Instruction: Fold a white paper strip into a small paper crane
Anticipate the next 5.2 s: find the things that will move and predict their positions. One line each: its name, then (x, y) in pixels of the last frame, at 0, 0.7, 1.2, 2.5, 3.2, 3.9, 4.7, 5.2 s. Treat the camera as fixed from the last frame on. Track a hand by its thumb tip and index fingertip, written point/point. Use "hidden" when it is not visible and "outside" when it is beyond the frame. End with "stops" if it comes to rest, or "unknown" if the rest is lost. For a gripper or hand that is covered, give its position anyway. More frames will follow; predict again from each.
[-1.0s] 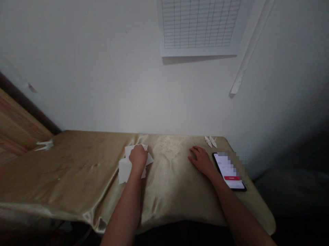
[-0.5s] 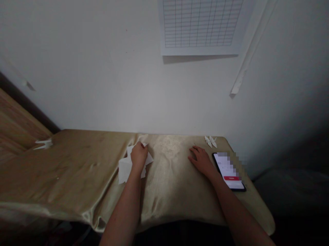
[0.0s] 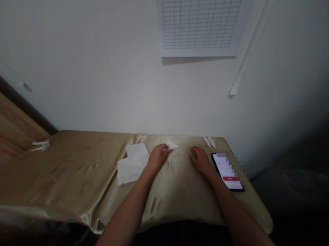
white square paper sheet: (171, 146) (182, 156) (183, 158) (183, 158) (183, 155) (184, 157) stops
left hand: (169, 150)/(169, 150) (179, 161)/(181, 153) (180, 161)/(184, 151) (181, 162)/(181, 152) (181, 163)/(182, 160) (177, 162)/(181, 153) (177, 163)/(179, 159) (177, 163)/(179, 159)
right hand: (191, 155)/(191, 148) (190, 161)/(184, 152) (189, 162)/(182, 152) (194, 159)/(187, 153) (187, 164)/(185, 160) (191, 156)/(190, 154) (188, 159)/(189, 156) (188, 160)/(189, 159)

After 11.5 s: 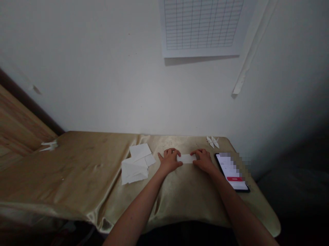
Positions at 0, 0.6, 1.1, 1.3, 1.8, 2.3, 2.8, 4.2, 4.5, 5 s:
left hand: (181, 164)/(180, 157) (176, 164)/(179, 157) (178, 164)/(179, 157) (178, 164)/(179, 152) (178, 164)/(178, 153) (178, 164)/(179, 155) (179, 161)/(181, 158) (184, 166)/(188, 160) (185, 170)/(185, 160) (184, 169)/(185, 160)
right hand: (195, 162)/(191, 154) (199, 162)/(192, 155) (194, 160)/(192, 154) (194, 160)/(191, 153) (194, 161)/(191, 154) (194, 161)/(190, 154) (195, 160)/(192, 158) (192, 162)/(191, 159) (190, 162)/(186, 157) (191, 162)/(185, 157)

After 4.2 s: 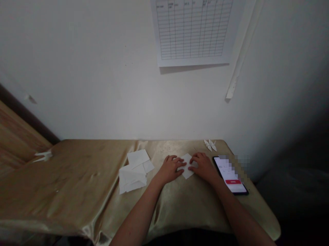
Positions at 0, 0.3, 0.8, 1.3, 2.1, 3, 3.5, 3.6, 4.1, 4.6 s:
left hand: (183, 172)/(187, 165) (185, 175)/(184, 165) (183, 174)/(184, 165) (183, 168)/(181, 164) (181, 165)/(180, 165) (180, 165)/(179, 161) stops
right hand: (191, 167)/(190, 164) (189, 167)/(185, 162) (190, 167)/(184, 162) (187, 170)/(186, 167) (190, 162)/(189, 165) (189, 163)/(188, 164) (189, 161)/(188, 164) (189, 161)/(188, 164) (189, 161)/(189, 163) (188, 160)/(188, 157)

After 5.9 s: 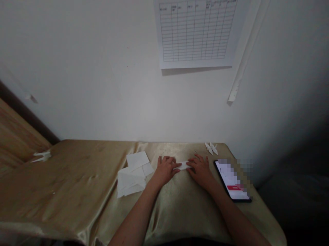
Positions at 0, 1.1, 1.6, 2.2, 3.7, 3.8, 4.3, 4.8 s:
right hand: (189, 168)/(186, 164) (193, 165)/(193, 168) (193, 165)/(192, 167) (194, 166)/(193, 168) (189, 167)/(191, 166) (187, 167)/(190, 165) (189, 169)/(190, 163) (190, 169)/(190, 162)

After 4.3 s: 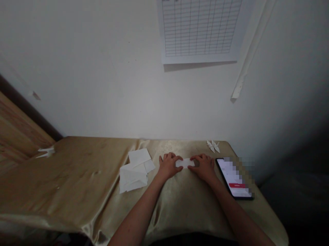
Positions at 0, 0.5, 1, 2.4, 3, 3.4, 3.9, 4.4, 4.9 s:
left hand: (182, 168)/(182, 160) (178, 169)/(179, 161) (174, 170)/(177, 161) (184, 169)/(181, 161) (182, 170)/(181, 162) (174, 170)/(180, 162) (174, 170)/(180, 162) (174, 170)/(180, 162) (183, 169)/(180, 161)
right hand: (190, 166)/(191, 160) (191, 167)/(191, 160) (191, 167)/(191, 160) (188, 166)/(191, 160) (188, 167)/(191, 160) (188, 167)/(190, 160) (191, 167)/(191, 158) (198, 167)/(192, 160) (188, 167)/(191, 161)

